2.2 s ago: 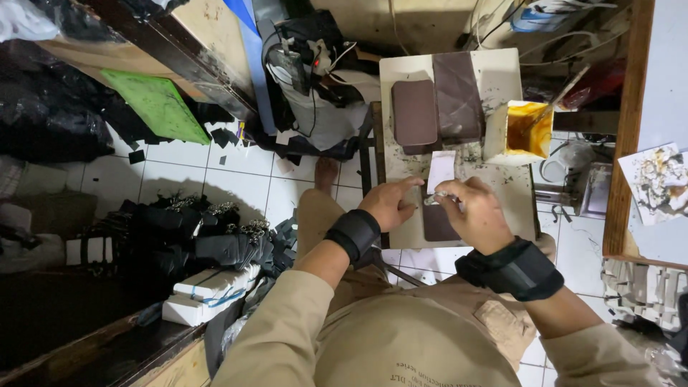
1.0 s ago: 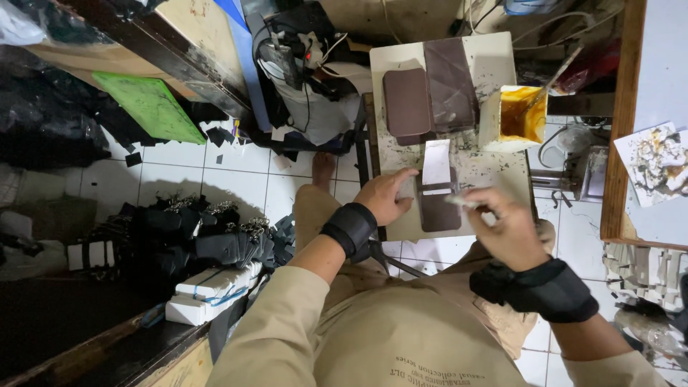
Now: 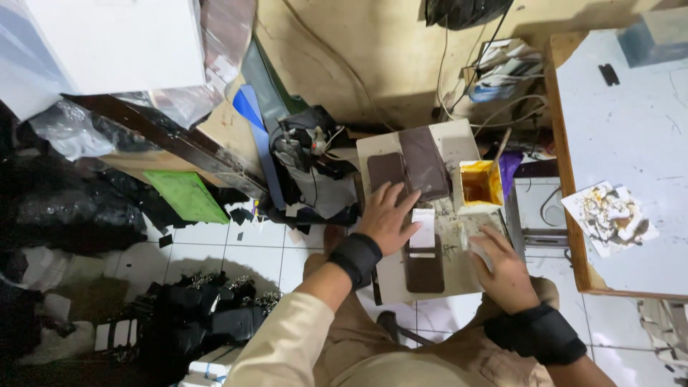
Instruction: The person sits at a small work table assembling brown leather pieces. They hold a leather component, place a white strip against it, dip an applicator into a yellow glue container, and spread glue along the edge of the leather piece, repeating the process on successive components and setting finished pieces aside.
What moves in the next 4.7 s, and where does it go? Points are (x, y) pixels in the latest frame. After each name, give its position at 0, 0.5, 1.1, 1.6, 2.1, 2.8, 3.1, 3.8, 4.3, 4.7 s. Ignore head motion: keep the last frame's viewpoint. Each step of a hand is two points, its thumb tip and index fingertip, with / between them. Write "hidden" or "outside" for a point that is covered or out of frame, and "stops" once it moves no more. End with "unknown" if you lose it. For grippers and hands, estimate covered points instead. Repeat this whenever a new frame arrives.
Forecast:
long brown leather piece: (424, 162) (424, 162) (445, 264) (437, 289) (423, 285) stops
left hand: (419, 221)/(417, 191) (436, 207)/(426, 173) (437, 311)/(431, 273) (422, 289)/(414, 285) (408, 276)/(403, 279) (407, 270)/(400, 279) (407, 273)/(398, 278) (411, 288)/(414, 260) (411, 292)/(414, 260) (406, 290)/(407, 258)
right hand: (471, 256)/(470, 241) (483, 265)/(484, 249) (453, 272)/(445, 262) (446, 278)/(449, 288) (434, 270)/(444, 271) (431, 266)/(444, 269) (433, 266)/(447, 264) (433, 280)/(435, 261) (433, 284)/(434, 258) (423, 289)/(427, 257)

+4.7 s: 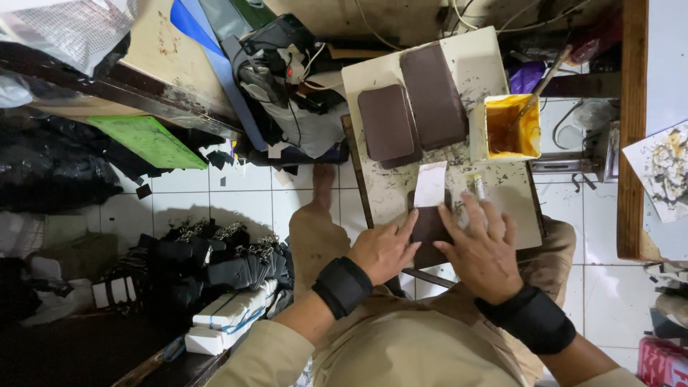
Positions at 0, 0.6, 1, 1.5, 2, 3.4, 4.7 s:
slotted brown leather panel: hidden hidden hidden hidden (449, 218) (478, 248) (445, 247)
white card strip: (430, 185) (430, 185) (430, 185) (430, 185) (458, 193) (510, 218) (507, 231)
long brown leather piece: (430, 234) (430, 233) (434, 231) (437, 236) (440, 241) (451, 268) (415, 264)
left hand: (415, 243)/(416, 207) (402, 222)/(420, 197) (443, 289)/(459, 238) (434, 247)/(427, 196) (434, 215)/(423, 185) (460, 246)/(449, 231) (436, 239)/(437, 230)
right hand: (435, 242)/(440, 207) (441, 250)/(428, 224) (465, 222)/(452, 189) (472, 234)/(464, 196) (460, 227)/(492, 182) (508, 208)/(511, 195) (504, 239)/(501, 226)

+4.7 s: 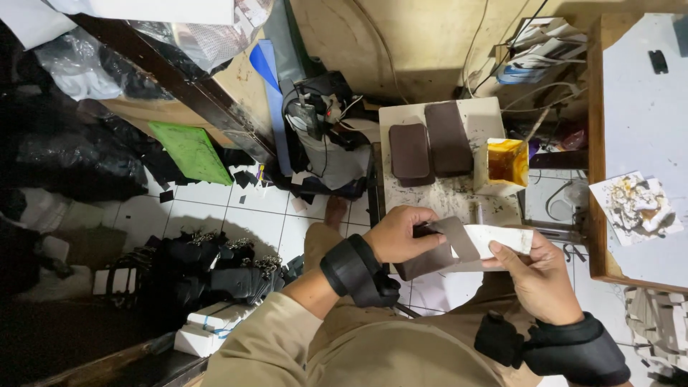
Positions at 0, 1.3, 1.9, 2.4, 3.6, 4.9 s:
small white glue applicator: (479, 213) (479, 213) (479, 213) (479, 213) (514, 162) (460, 210)
slotted brown leather panel: (447, 243) (443, 248) (439, 246) (434, 245) (421, 232) (429, 231)
white card strip: (498, 240) (484, 242) (482, 239) (476, 240) (457, 230) (457, 230)
long brown leather piece: (419, 263) (412, 264) (409, 262) (402, 258) (400, 243) hidden
left hand: (439, 243)/(440, 236) (426, 249)/(434, 239) (431, 245)/(436, 220) (428, 242)/(434, 223) (414, 239)/(411, 207) (414, 237)/(411, 212)
right hand: (496, 250)/(493, 240) (478, 252)/(477, 245) (475, 242)/(477, 232) (485, 244)/(477, 234) (519, 165)/(519, 152) (465, 216)/(458, 203)

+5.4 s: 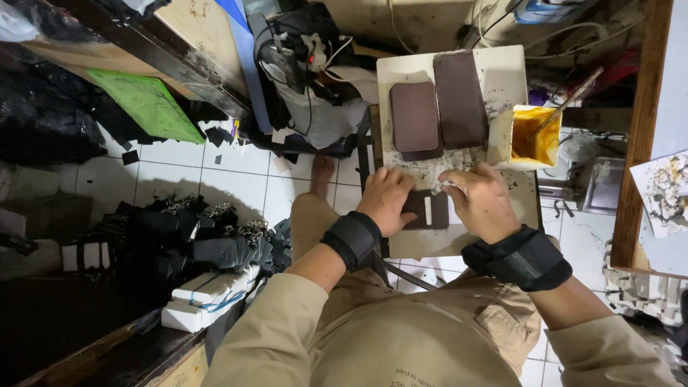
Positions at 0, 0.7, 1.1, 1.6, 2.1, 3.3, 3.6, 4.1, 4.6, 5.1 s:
small white glue applicator: (444, 186) (441, 197) (443, 213) (441, 224) (440, 198) (445, 225) (444, 223) (568, 152) (521, 125) (533, 143)
white card strip: (454, 211) (454, 211) (454, 211) (454, 211) (454, 211) (454, 211) (454, 211) (469, 209) (442, 164) (423, 164)
long brown leather piece: hidden hidden hidden hidden hidden hidden hidden hidden (397, 246) (418, 248)
left hand: (414, 217)/(412, 189) (415, 216)/(411, 191) (415, 216)/(411, 190) (413, 216)/(409, 188) (413, 215)/(409, 188) (415, 213)/(409, 187) (414, 212)/(408, 187) (411, 205)/(415, 183) (406, 203)/(400, 188) (410, 218)/(402, 203)
right hand: (445, 188)/(440, 180) (447, 200)/(440, 190) (449, 215)/(439, 206) (445, 222)/(439, 221) (445, 203)/(437, 192) (449, 227)/(444, 218) (450, 226)/(444, 216) (560, 163)/(564, 144) (521, 127)/(519, 117) (533, 151)/(527, 140)

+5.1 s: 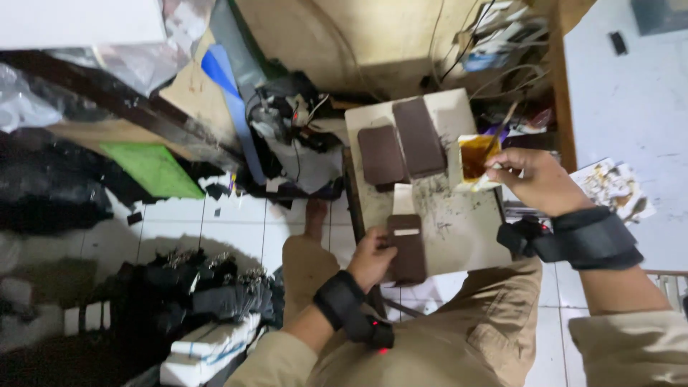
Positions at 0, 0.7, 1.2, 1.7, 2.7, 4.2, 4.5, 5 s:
small white glue applicator: (490, 172) (438, 223) (436, 235) (437, 258) (399, 235) (455, 210) stops
slotted brown leather panel: (406, 245) (411, 249) (411, 249) (411, 247) (411, 254) (407, 243) (410, 238) (409, 228)
long brown leather piece: (409, 279) (415, 282) (415, 282) (415, 279) (417, 282) (411, 275) (410, 269) (415, 258)
left hand: (397, 250)/(389, 237) (397, 250)/(394, 217) (397, 250)/(394, 217) (396, 246)/(394, 217) (385, 228)/(398, 221) (390, 265)/(390, 260) (390, 263)/(400, 247) (408, 257)/(399, 258)
right hand: (493, 179)/(487, 170) (443, 228)/(439, 217) (440, 237)/(435, 229) (445, 259)/(436, 251) (413, 240)/(405, 230) (430, 269)/(429, 246) (421, 271)/(422, 261) (432, 257)/(428, 240)

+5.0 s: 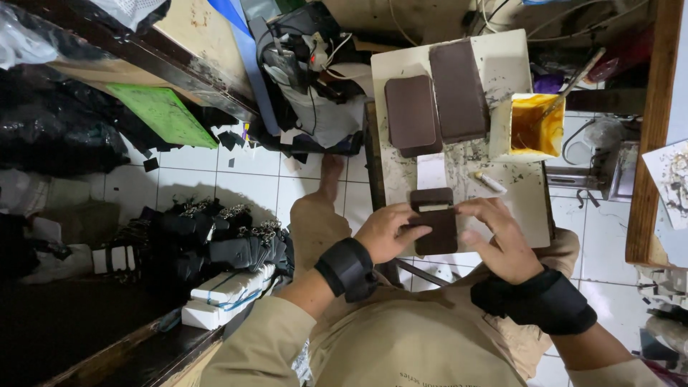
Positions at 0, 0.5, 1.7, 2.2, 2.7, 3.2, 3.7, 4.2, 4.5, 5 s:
left hand: (427, 231)/(418, 230) (421, 222)/(412, 228) (419, 215)/(406, 220) (411, 212)/(399, 214) (415, 234)/(409, 215) (415, 231)/(408, 217) (430, 243)/(430, 205) (445, 288)/(465, 240) (441, 296)/(471, 248) (421, 232)/(419, 184)
right hand: (456, 233)/(453, 214) (444, 219)/(457, 222) (442, 225)/(440, 210) (441, 225)/(442, 209) (437, 216)/(448, 189) (421, 208)/(454, 162) (464, 204)/(469, 168) (460, 208)/(456, 175) (459, 210)/(456, 187) (476, 221)/(468, 196)

